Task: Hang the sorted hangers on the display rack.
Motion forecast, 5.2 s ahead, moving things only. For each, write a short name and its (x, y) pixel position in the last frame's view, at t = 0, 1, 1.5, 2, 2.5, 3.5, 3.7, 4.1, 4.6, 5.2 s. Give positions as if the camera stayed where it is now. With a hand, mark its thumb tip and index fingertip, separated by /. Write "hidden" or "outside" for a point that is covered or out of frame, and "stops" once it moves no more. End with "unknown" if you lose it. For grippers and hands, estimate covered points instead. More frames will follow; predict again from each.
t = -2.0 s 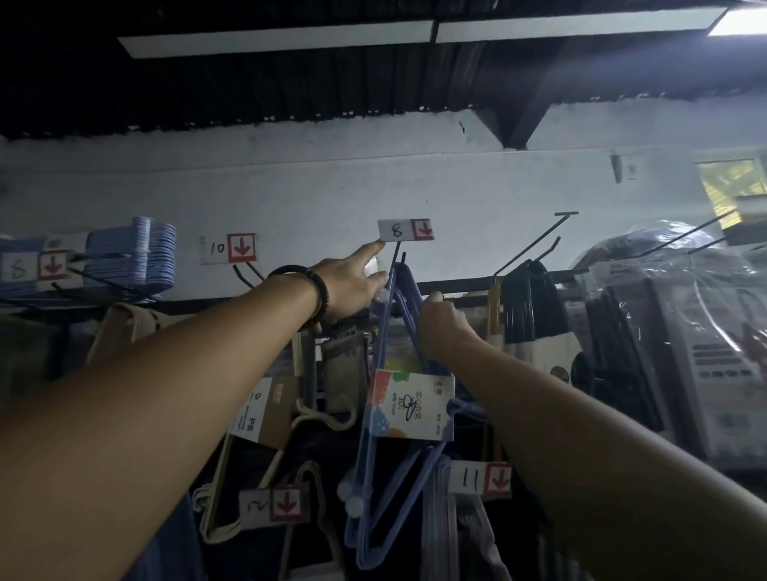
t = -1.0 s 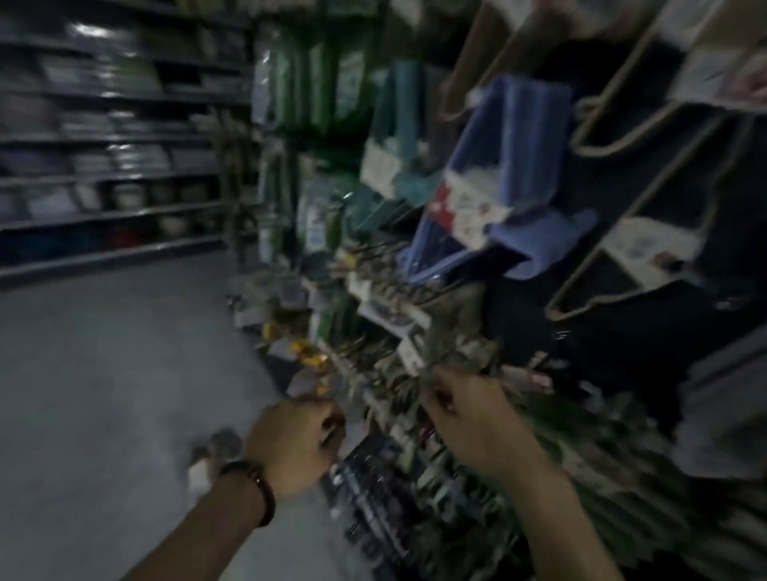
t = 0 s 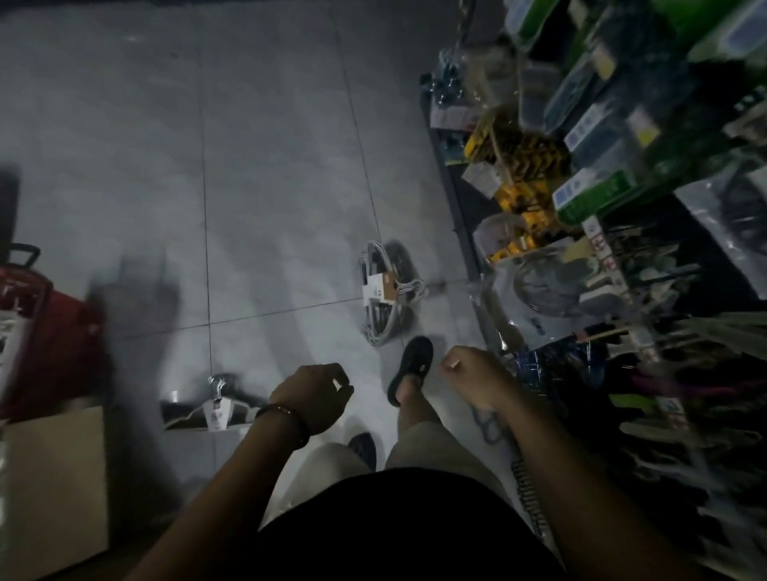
gray hanger pack with brown-white label: (382, 287) (380, 287) (386, 285) (396, 263) (415, 180) outside outside hidden hidden hidden
gray hanger pack with brown-white label: (378, 287) (377, 287) (381, 284) (391, 261) (407, 171) outside outside hidden hidden hidden
left hand: (352, 386)/(348, 388) (377, 301)/(369, 296) (377, 298)/(374, 293) (395, 269)/(388, 269) (408, 180)/(400, 177) outside outside unknown
right hand: (444, 367)/(450, 377) (384, 304)/(390, 308) (397, 301)/(396, 303) (409, 278)/(407, 279) (444, 171)/(443, 189) outside outside unknown

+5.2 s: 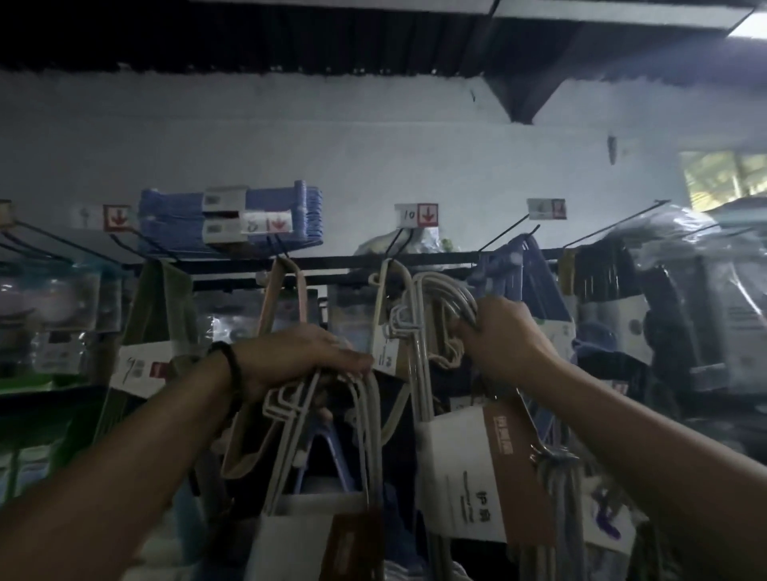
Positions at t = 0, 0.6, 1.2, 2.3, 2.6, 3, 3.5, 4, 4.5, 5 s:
gray hanger pack with brown-white label: (479, 473) (464, 370) (452, 338) (398, 346) (408, 353) (400, 365) stops
gray hanger pack with brown-white label: (318, 539) (259, 385) (258, 362) (282, 379) (323, 398) (355, 401) (415, 397) (417, 340) (400, 358) (401, 353)
price tag marked 10: (417, 216) (417, 216) (426, 200) (423, 201) (420, 205) (420, 206) (419, 202) (419, 203) (419, 207) (408, 239)
left hand: (372, 364)/(362, 381) (388, 275)/(401, 242) (382, 248)/(416, 195) (399, 248)/(414, 196) (404, 250)/(413, 198) (415, 245)/(415, 203) (401, 202)/(401, 215) (397, 210)/(392, 216) (403, 249)/(405, 195) (345, 415)/(345, 406)
right hand: (454, 317)/(471, 336) (449, 265)/(462, 272) (442, 244)/(451, 246) (414, 275)/(422, 275) (417, 296)/(423, 292) (406, 264)/(403, 286) (423, 270)/(428, 282) (428, 244)/(431, 242) (425, 281)/(426, 275) (368, 387)/(380, 398)

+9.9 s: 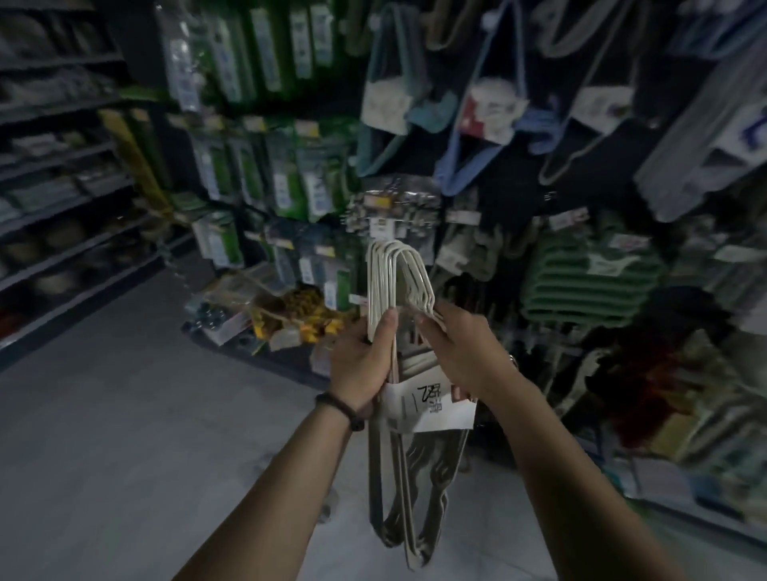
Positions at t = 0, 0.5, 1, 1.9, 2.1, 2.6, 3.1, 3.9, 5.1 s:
cream hanger pack with metal hooks: (431, 401) (600, 340) (587, 237) (646, 144) (653, 133) (646, 130) (625, 110) (604, 109) (631, 62)
cream hanger pack with metal hooks: (405, 398) (563, 333) (558, 233) (538, 142) (535, 125) (521, 99) (535, 104) (565, 119) (605, 129)
left hand: (392, 309)/(393, 344) (570, 231)/(556, 275) (595, 135)/(604, 162) (613, 40)/(627, 26) (608, 23)/outside (599, 15)/outside outside outside outside
right hand: (419, 316)/(427, 329) (583, 266)/(595, 289) (608, 164)/(620, 160) (668, 59)/(674, 73) (676, 47)/(682, 60) (664, 54)/(671, 57) (658, 22)/(664, 36) (628, 40)/(644, 30) (647, 74)/(656, 60)

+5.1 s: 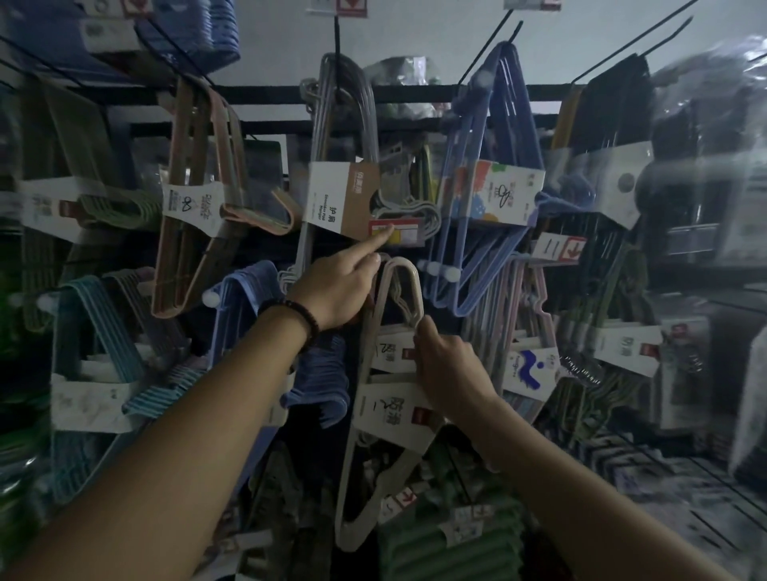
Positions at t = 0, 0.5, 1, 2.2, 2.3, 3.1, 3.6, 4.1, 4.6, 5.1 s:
cream hanger pack with metal hooks: (395, 413) (388, 375) (399, 379) (368, 381) hidden hidden hidden hidden hidden hidden
left hand: (377, 249)/(393, 220) (366, 291)/(392, 220) (370, 294)/(394, 221) outside outside outside outside outside outside outside
right hand: (416, 347)/(419, 334) (410, 327)/(408, 305) (416, 319)/(415, 312) outside outside outside outside outside outside outside

